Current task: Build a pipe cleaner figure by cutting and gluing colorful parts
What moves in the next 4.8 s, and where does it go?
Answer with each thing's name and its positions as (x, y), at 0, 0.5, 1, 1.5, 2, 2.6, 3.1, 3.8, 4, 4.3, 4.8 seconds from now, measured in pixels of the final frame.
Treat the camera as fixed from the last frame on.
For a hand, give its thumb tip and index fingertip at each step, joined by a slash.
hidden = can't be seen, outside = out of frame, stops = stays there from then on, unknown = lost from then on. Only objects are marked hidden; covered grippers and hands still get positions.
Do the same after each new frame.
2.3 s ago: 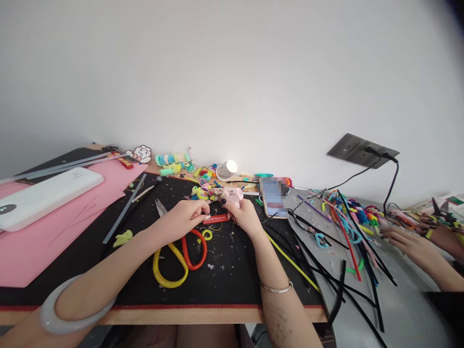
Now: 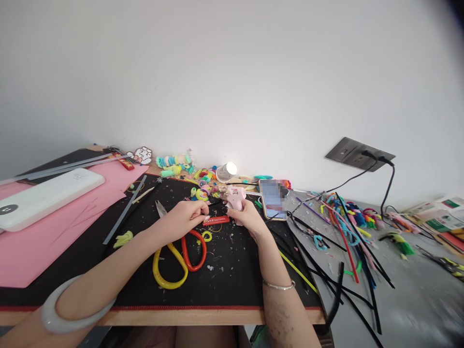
pink hot glue gun: (236, 198) (234, 198) (236, 197) (242, 194) (234, 196) (237, 195) (242, 198) (252, 205) stops
left hand: (208, 215)/(204, 218) (208, 215)/(204, 218) (208, 215)/(203, 218) (207, 215)/(204, 218) (208, 215)/(205, 217) (207, 211)/(203, 214) (205, 202)/(203, 203) (208, 203)/(204, 202) (208, 202)/(206, 202) (207, 202)/(206, 200) (206, 203)/(207, 205)
right hand: (227, 209)/(227, 208) (227, 211)/(226, 209) (227, 204)/(231, 213) (232, 197)/(231, 206) (225, 204)/(230, 214) (243, 206)/(244, 194) (239, 200)/(237, 192) (217, 207)/(211, 204) stops

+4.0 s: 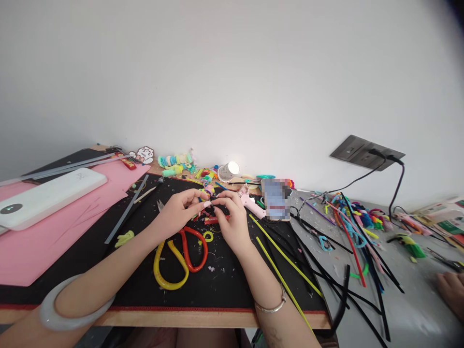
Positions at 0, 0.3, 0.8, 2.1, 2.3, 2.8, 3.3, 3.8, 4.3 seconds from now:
multicolored pipe cleaner figure: (207, 190) (207, 190) (207, 190) (203, 195) (204, 192) (205, 183) (207, 185) (218, 195) (220, 200)
short black pipe cleaner piece: (213, 203) (213, 203) (213, 203) (221, 202) (221, 202) (222, 200) (224, 198) (232, 195) (231, 197)
left hand: (209, 202)/(207, 202) (209, 202)/(207, 200) (207, 203)/(208, 205) (201, 205)/(195, 194) (202, 201)/(196, 192) (202, 194)/(203, 193) (207, 198)/(202, 191) (213, 209)/(212, 198) (214, 213)/(213, 201)
right hand: (218, 207)/(212, 205) (219, 207)/(213, 205) (218, 207)/(214, 204) (226, 202)/(228, 203) (227, 202)/(229, 201) (228, 199)/(228, 198) (230, 197)/(229, 196) (235, 196)/(235, 200) (234, 198)/(233, 204)

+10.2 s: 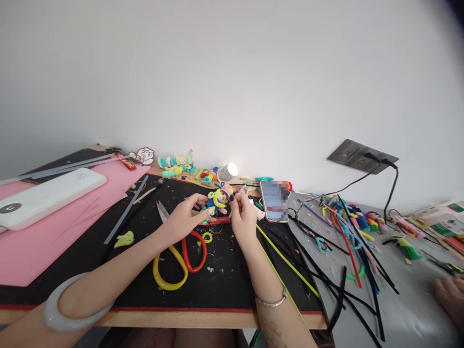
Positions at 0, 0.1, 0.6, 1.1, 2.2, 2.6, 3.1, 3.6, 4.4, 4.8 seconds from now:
pink hot glue gun: (256, 210) (256, 210) (256, 210) (241, 200) stops
multicolored pipe cleaner figure: (219, 199) (218, 199) (215, 195) (201, 182) (204, 184) (206, 185) stops
curved blue pipe cleaner: hidden hidden hidden (226, 191) (250, 182) (247, 182) stops
left hand: (213, 209)/(211, 202) (213, 209)/(211, 201) (210, 205)/(207, 200) (199, 191)/(196, 190) (203, 196)/(197, 188) (206, 199)/(201, 190) stops
right hand: (233, 200)/(232, 206) (231, 201)/(231, 202) (235, 200)/(233, 199) (242, 206)/(240, 197) (234, 201)/(238, 205) (233, 201)/(235, 204) (233, 201)/(235, 206) (233, 201)/(235, 206) (233, 202)/(236, 205) (232, 202)/(233, 202)

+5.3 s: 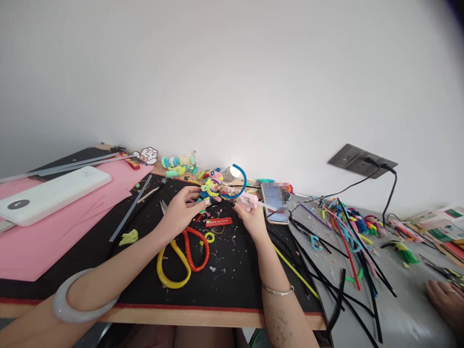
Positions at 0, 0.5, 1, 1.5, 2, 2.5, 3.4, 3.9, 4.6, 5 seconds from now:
pink hot glue gun: (246, 201) (248, 202) (248, 202) (246, 202) (248, 202) (253, 201) (252, 196) (261, 211) stops
multicolored pipe cleaner figure: (211, 186) (210, 186) (211, 186) (210, 185) (211, 185) (210, 187) (197, 173) (207, 181) (211, 185) (216, 189)
curved blue pipe cleaner: (244, 183) (245, 182) (247, 181) (242, 184) (246, 182) (258, 183) (240, 181) stops
left hand: (210, 200)/(203, 191) (208, 197)/(202, 191) (209, 199)/(204, 192) (210, 199)/(203, 190) (210, 199)/(203, 190) (210, 199)/(203, 190) (198, 190)/(189, 178) (205, 195)/(199, 183) (210, 198)/(205, 186) (213, 203)/(209, 190)
right hand: (234, 204)/(235, 201) (235, 203)/(236, 199) (234, 204)/(236, 199) (233, 205)/(233, 198) (235, 203)/(236, 198) (239, 201)/(241, 203) (256, 208)/(260, 197) (232, 208)/(226, 207) (233, 203)/(229, 203) (236, 200)/(231, 199)

